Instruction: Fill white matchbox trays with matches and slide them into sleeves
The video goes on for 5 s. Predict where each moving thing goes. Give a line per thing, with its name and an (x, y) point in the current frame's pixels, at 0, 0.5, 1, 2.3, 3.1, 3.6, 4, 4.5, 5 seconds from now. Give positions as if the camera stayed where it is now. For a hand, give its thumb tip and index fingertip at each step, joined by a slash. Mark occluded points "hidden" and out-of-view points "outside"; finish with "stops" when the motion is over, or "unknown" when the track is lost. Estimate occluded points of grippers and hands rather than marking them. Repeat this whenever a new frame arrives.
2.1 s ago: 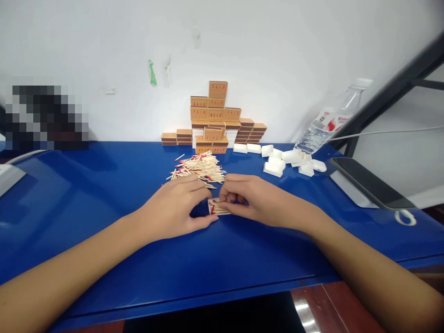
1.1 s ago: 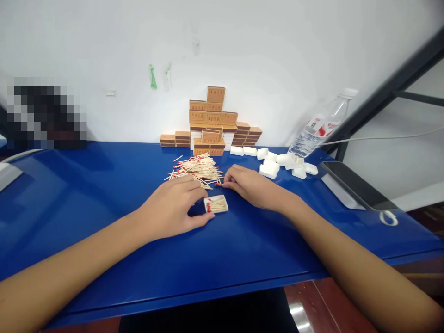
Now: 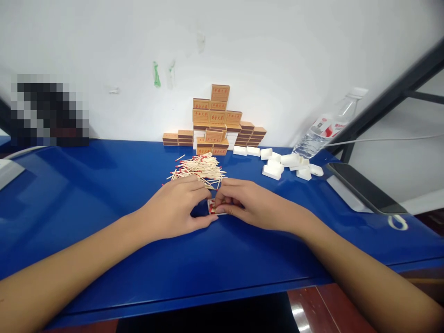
right hand: (219, 208)/(218, 212) (222, 206)/(225, 210) (223, 205)/(228, 208) (225, 204)/(229, 208) (220, 215)/(224, 217) (221, 215)/(221, 218) (229, 187)/(222, 190) (229, 185)/(230, 188) (230, 186)/(237, 190)

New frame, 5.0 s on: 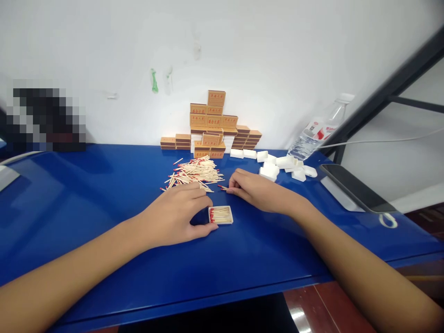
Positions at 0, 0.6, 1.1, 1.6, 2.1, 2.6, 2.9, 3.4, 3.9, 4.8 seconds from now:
white matchbox tray with matches: (221, 216) (217, 207) (217, 207) (217, 207) (218, 208) (216, 205) (221, 217) (215, 202) (217, 207) (220, 210)
small bunch of red-tipped matches: (223, 189) (215, 204) (216, 204) hidden hidden hidden hidden hidden hidden hidden
red-tipped wooden match: hidden hidden hidden hidden hidden hidden (219, 181) (217, 195) hidden hidden
left hand: (217, 225)/(209, 213) (213, 215)/(202, 208) (214, 216)/(203, 209) (214, 215)/(204, 208) (214, 216)/(206, 208) (212, 214)/(204, 206) (218, 226)/(210, 214) (211, 210)/(202, 203) (214, 216)/(206, 207) (217, 219)/(209, 208)
right hand: (228, 188)/(235, 192) (219, 205)/(226, 208) (220, 203)/(227, 207) (220, 203)/(224, 206) (226, 188)/(232, 191) (222, 189)/(223, 191) (226, 181)/(226, 182) (224, 193)/(228, 198) (224, 186)/(224, 188) (224, 181)/(224, 179)

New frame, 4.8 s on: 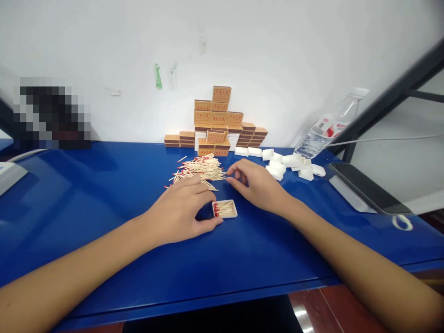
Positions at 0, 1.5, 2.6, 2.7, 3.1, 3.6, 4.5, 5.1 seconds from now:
white matchbox tray with matches: (225, 209) (220, 201) (219, 199) (223, 204) (219, 198) (226, 211) (218, 198) (230, 219)
red-tipped wooden match: (223, 178) (218, 193) hidden hidden hidden hidden hidden hidden
left hand: (222, 218)/(214, 207) (217, 208)/(210, 200) (216, 208)/(208, 200) (219, 213)/(210, 205) (215, 206)/(207, 198) (222, 219)/(214, 208) (214, 205)/(209, 193) (224, 227)/(218, 215)
right hand: (229, 179)/(229, 177) (226, 191)/(230, 198) (227, 187)/(229, 190) (228, 183)/(230, 183) (234, 176)/(237, 180) (232, 180)/(235, 182) (229, 188)/(232, 192) (225, 179)/(226, 176)

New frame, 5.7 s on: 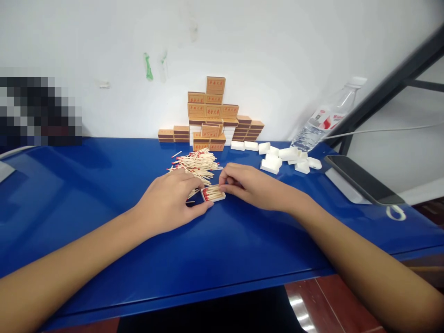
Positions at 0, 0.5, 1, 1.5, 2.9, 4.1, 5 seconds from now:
white matchbox tray with matches: (213, 193) (219, 203) (211, 192) (215, 197) (215, 198) (213, 193) (217, 200)
left hand: (210, 201)/(204, 191) (214, 211)/(206, 201) (208, 202)/(199, 194) (211, 205)/(204, 197) (211, 207)/(205, 196) (210, 201)/(205, 192) (212, 207)/(205, 199)
right hand: (221, 184)/(226, 189) (225, 173)/(229, 176) (217, 196)/(221, 195) (220, 190)/(221, 191) (220, 193)/(217, 198) (218, 190)/(222, 193) (218, 195)/(221, 198)

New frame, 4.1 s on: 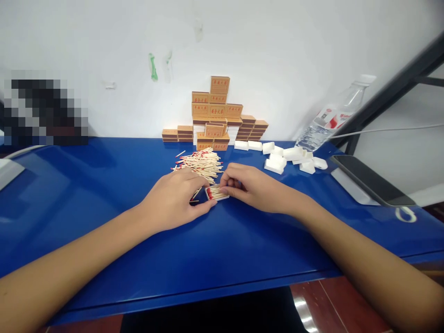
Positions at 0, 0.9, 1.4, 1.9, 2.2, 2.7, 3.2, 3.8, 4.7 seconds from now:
white matchbox tray with matches: (217, 192) (222, 199) (222, 200) (221, 199) (221, 200) (227, 209) (224, 202) (219, 194) (219, 195)
small bunch of red-tipped matches: hidden hidden hidden hidden hidden (220, 171) (229, 174) (230, 176) (219, 193)
left hand: (214, 200)/(209, 191) (216, 206)/(209, 198) (216, 207)/(209, 199) (216, 208)/(209, 199) (216, 207)/(208, 199) (221, 218)/(218, 206) (217, 210)/(213, 201) (214, 201)/(209, 193) (214, 202)/(210, 194)
right hand: (222, 189)/(226, 192) (222, 195)/(225, 197) (223, 192)/(226, 195) (225, 196)/(222, 198) (223, 197)/(224, 199) (228, 171)/(226, 167) (236, 175)/(239, 178) (233, 173)/(237, 177) (222, 194)/(227, 199)

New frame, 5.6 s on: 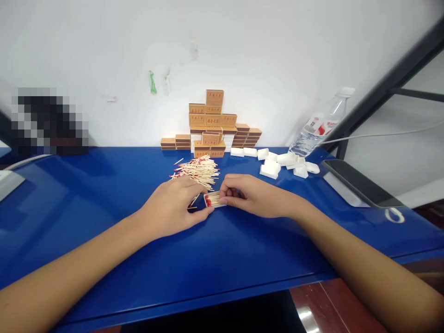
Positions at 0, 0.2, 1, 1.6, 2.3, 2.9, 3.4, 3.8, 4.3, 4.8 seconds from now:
white matchbox tray with matches: (216, 200) (217, 201) (196, 171) (198, 175) (201, 179) (212, 196) (215, 204) stops
red-tipped wooden match: hidden hidden (188, 210) (200, 206) (199, 221) (213, 195) hidden hidden hidden hidden
red-tipped wooden match: hidden hidden hidden (197, 221) (198, 224) (213, 197) hidden hidden hidden hidden
left hand: (210, 207)/(208, 195) (210, 208)/(207, 198) (187, 178)/(184, 169) (191, 181)/(186, 174) (193, 185)/(187, 179) (207, 204)/(203, 195) (209, 209)/(205, 202) (208, 211)/(202, 204) (208, 213)/(203, 207) (208, 213)/(202, 208)
right hand: (222, 200)/(225, 203) (223, 200)/(224, 202) (197, 213)/(196, 207) (208, 202)/(210, 207) (205, 216)/(208, 220) (220, 200)/(223, 204) (220, 195)/(224, 199) (222, 198)/(221, 202) (219, 201)/(221, 203) (220, 204)/(221, 207)

